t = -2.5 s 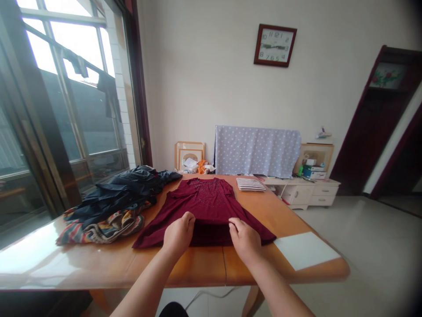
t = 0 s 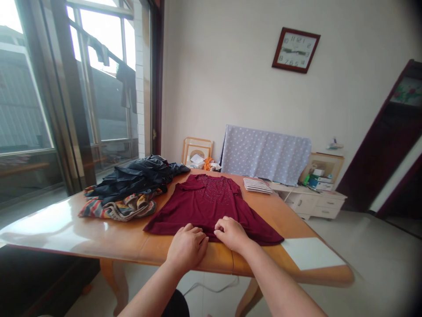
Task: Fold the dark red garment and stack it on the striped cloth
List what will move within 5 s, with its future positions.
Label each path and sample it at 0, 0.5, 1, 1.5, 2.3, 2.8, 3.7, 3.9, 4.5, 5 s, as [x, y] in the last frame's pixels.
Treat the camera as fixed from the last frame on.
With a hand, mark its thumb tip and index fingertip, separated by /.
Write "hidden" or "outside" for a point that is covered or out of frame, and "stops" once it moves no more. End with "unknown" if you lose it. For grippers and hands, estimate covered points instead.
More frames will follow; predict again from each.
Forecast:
left hand: [207, 238]/[205, 247] [208, 238]/[203, 247] [207, 237]/[203, 245] [207, 238]/[203, 247] [199, 236]/[206, 234] [198, 235]/[204, 233] [146, 230]/[149, 222] [152, 236]/[157, 226] [137, 226]/[141, 223] [138, 228]/[142, 224]
right hand: [218, 232]/[217, 231] [222, 223]/[222, 229] [210, 225]/[210, 215] [218, 218]/[215, 213] [219, 228]/[217, 231] [213, 231]/[210, 233] [208, 234]/[203, 231] stops

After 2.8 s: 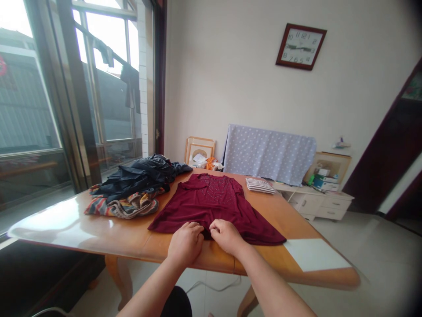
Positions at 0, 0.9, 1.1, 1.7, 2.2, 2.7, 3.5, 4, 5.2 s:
left hand: [200, 234]/[206, 232] [149, 228]/[152, 220] [154, 233]/[159, 224] [140, 224]/[144, 221] [142, 226]/[145, 222] [200, 228]/[203, 230] [202, 232]/[205, 234] [203, 232]/[205, 233] [205, 237]/[205, 236]
right hand: [215, 230]/[212, 233] [210, 233]/[204, 230] [210, 233]/[205, 231] [210, 234]/[204, 231] [210, 234]/[204, 230] [210, 233]/[205, 228] [274, 220]/[271, 216] [283, 231]/[283, 235] [288, 235]/[290, 231]

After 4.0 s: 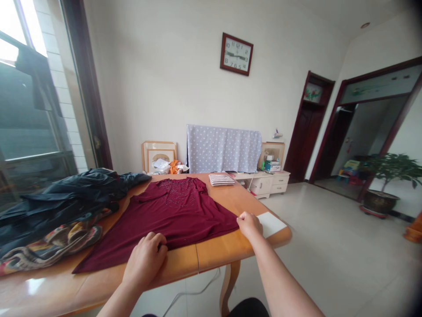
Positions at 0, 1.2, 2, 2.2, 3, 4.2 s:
dark red shirt: [170, 214] [171, 215] [174, 213] [174, 213] [171, 230] [177, 220]
left hand: [162, 246]/[165, 247] [164, 251]/[165, 249] [163, 244]/[163, 249] [159, 244]/[159, 249] [160, 271]/[153, 278] [187, 210]/[184, 208]
right hand: [239, 217]/[241, 221] [244, 220]/[245, 215] [224, 231]/[222, 233] [226, 234]/[224, 236] [228, 250]/[229, 253] [211, 231]/[209, 226]

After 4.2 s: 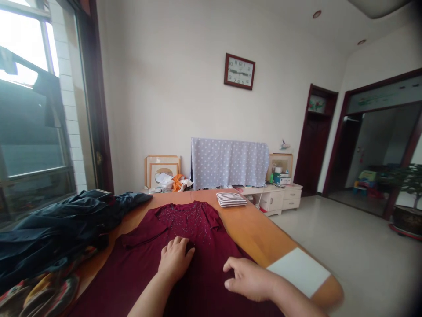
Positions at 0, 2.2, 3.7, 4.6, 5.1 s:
right hand: [230, 286]/[225, 275] [233, 209]/[235, 204] [231, 219]/[235, 219] [241, 229]/[243, 231] [239, 233]/[246, 237]

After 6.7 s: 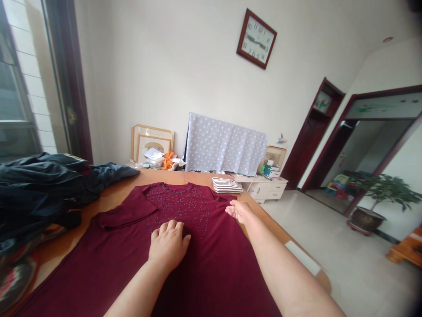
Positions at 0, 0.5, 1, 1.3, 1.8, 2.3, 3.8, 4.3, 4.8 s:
dark red shirt: [171, 250] [172, 252] [175, 251] [175, 251] [175, 251] [175, 251] [165, 260] [174, 248] [171, 243]
left hand: [189, 236]/[184, 229] [189, 236]/[184, 229] [189, 236]/[184, 229] [188, 236]/[184, 229] [187, 235]/[185, 229] [185, 234]/[184, 228] [83, 251]/[79, 258] [143, 218]/[141, 216] [138, 222]/[140, 217]
right hand: [230, 202]/[229, 205] [236, 210]/[235, 211] [233, 234]/[230, 230] [213, 219]/[212, 216] [190, 227]/[187, 222] [189, 227]/[186, 223] [187, 230]/[184, 228] stops

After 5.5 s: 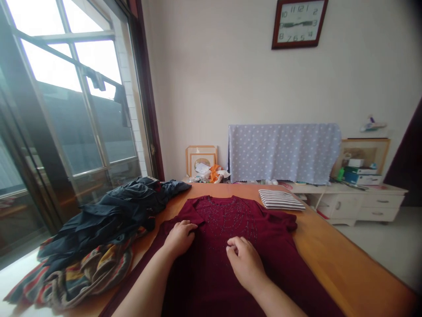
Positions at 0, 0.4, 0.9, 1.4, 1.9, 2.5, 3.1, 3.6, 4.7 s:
dark red shirt: [223, 255] [223, 256] [222, 259] [222, 259] [222, 259] [222, 260] [221, 258] [223, 261] [219, 269]
left hand: [192, 235]/[198, 228] [193, 235]/[195, 223] [175, 208]/[175, 204] [173, 203]/[174, 198] [172, 212]/[173, 211] [179, 226]/[175, 224] [177, 228]/[176, 231] [175, 226]/[174, 228] [168, 246]/[168, 240]

